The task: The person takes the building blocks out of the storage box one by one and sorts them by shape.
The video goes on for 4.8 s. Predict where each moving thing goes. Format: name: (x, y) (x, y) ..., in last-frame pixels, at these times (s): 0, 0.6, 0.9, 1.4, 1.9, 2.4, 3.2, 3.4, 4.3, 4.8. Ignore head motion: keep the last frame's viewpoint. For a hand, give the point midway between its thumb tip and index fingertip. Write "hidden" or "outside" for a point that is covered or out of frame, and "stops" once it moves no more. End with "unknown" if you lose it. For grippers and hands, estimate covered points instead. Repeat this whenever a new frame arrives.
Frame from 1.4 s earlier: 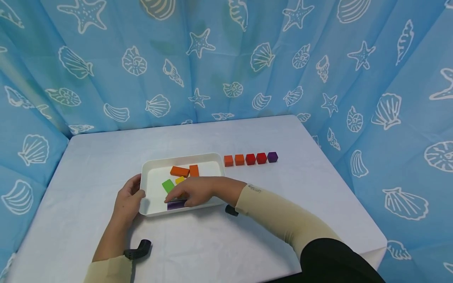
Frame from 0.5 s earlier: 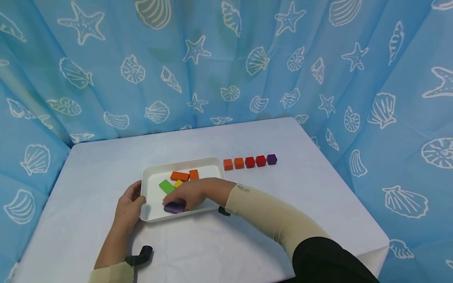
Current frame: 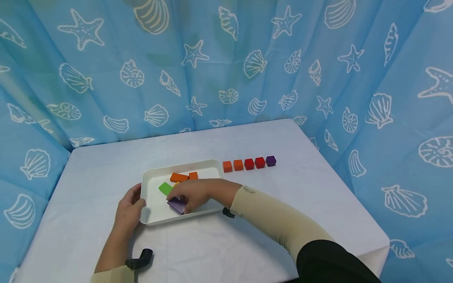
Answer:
purple rectangular block: (177, 205) (183, 196) (191, 192) (211, 186) (233, 186) (235, 194) stops
right hand: (181, 205) (187, 196) (194, 192) (215, 186) (235, 186) (237, 192) (235, 193) (235, 193) (233, 191) (230, 186)

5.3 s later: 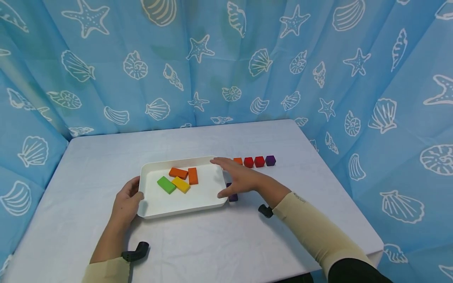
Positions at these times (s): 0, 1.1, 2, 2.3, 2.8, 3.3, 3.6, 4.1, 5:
orange rectangular block: (193, 176) (193, 176) (194, 178) (196, 178) (197, 175) (203, 176) (207, 172) (225, 173) (243, 186)
right hand: (218, 177) (197, 175) (198, 177) (199, 177) (201, 175) (206, 175) (209, 172) (226, 172) (242, 185)

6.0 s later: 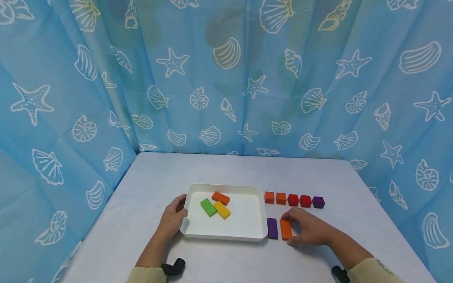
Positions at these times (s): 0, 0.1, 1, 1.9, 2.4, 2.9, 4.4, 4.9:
green rectangular block: (209, 208) (209, 208) (209, 208) (209, 208) (209, 208) (208, 207) (221, 204) (258, 202)
right hand: (284, 227) (284, 227) (276, 211) (248, 200) (224, 199) (213, 204) (223, 204) (259, 201)

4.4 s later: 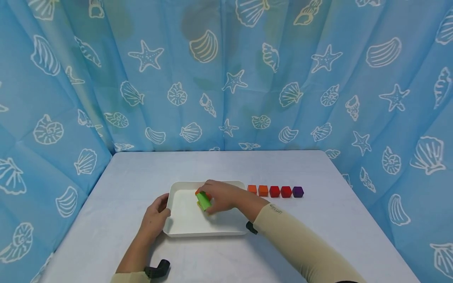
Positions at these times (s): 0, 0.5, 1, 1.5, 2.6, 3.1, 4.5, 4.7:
green rectangular block: (204, 201) (241, 196) (275, 207) (283, 221) stops
right hand: (206, 201) (241, 196) (273, 207) (280, 219) (276, 217) (263, 206) (205, 205) (205, 207)

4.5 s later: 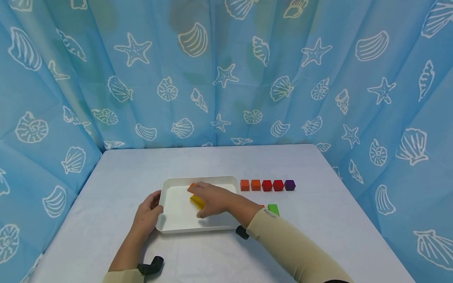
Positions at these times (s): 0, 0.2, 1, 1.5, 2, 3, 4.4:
yellow rectangular block: (197, 202) (197, 202) (198, 204) (198, 204) (203, 201) (245, 198) (288, 212)
right hand: (198, 201) (198, 203) (201, 203) (202, 203) (206, 199) (247, 198) (288, 212)

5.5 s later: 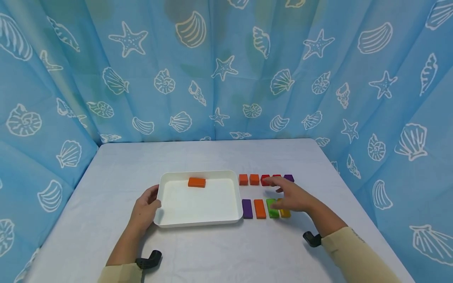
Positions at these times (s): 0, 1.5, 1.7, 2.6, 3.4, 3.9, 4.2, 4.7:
orange rectangular block: (197, 182) (197, 182) (196, 183) (194, 191) (197, 192) (200, 191) (210, 189) (242, 186)
right hand: (268, 191) (202, 185) (199, 185) (196, 191) (198, 192) (202, 190) (212, 189) (242, 186)

